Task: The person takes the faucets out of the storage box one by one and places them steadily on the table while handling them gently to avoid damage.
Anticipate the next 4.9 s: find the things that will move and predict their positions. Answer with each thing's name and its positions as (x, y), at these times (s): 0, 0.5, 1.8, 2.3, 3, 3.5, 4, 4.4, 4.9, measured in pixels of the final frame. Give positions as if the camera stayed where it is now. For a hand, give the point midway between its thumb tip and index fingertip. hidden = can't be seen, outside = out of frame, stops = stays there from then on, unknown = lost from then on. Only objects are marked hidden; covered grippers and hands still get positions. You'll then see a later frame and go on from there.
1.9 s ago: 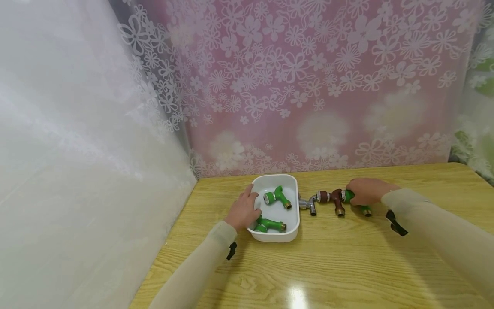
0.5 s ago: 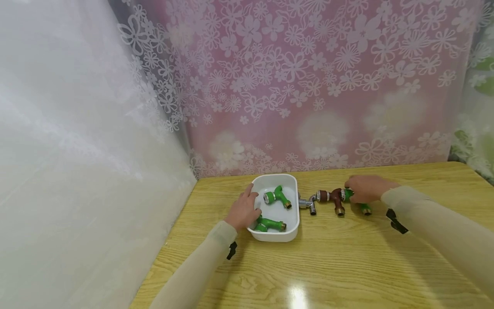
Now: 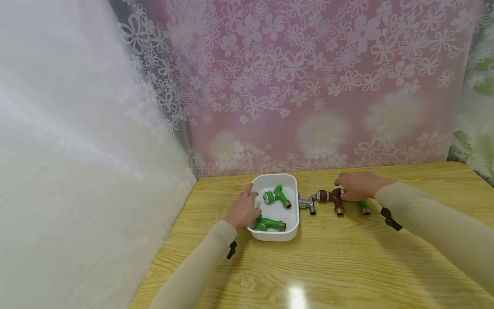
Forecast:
right hand: (343, 192) (329, 192) (291, 187) (282, 189) (275, 193) (274, 195) (276, 199) stops

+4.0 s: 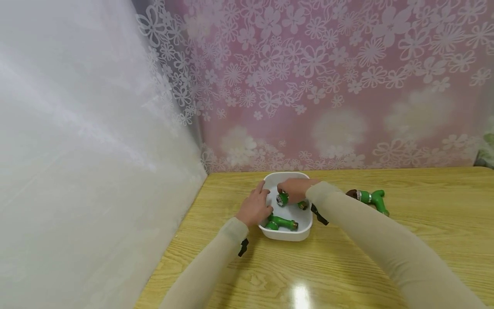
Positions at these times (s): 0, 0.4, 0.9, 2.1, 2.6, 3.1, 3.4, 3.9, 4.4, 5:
green faucet: (286, 198) (287, 200) (288, 200) (288, 196) (293, 194) (310, 196) (323, 197) (347, 190) (369, 190) (385, 191)
right hand: (289, 198) (291, 199) (292, 200) (291, 197) (296, 196) (310, 197) (322, 198) (346, 190) (366, 190) (383, 193)

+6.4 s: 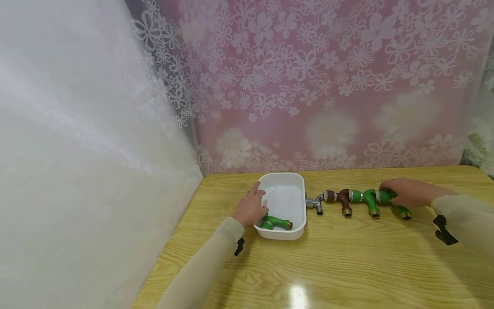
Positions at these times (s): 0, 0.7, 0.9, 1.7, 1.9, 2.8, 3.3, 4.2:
right hand: (387, 197) (388, 196) (388, 196) (387, 192) (382, 189) (342, 193) (322, 197) (298, 206)

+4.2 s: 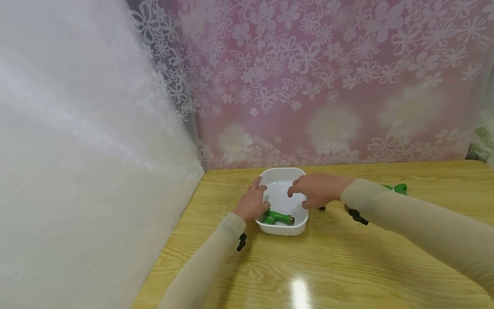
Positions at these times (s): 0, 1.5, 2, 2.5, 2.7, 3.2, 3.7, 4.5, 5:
green faucet: (275, 217) (275, 217) (274, 219) (275, 219) (277, 218) (280, 214) (281, 204) (309, 193) (335, 186)
right hand: (300, 202) (281, 217) (279, 219) (280, 219) (280, 219) (284, 213) (286, 206) (311, 196) (336, 189)

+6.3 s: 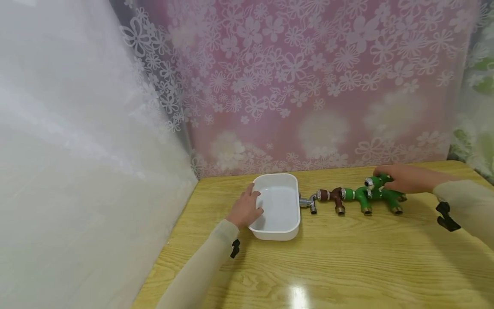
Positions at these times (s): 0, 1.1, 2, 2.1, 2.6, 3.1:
green faucet: (381, 181) (409, 183) (413, 188) stops
right hand: (380, 182) (408, 186) (415, 188) stops

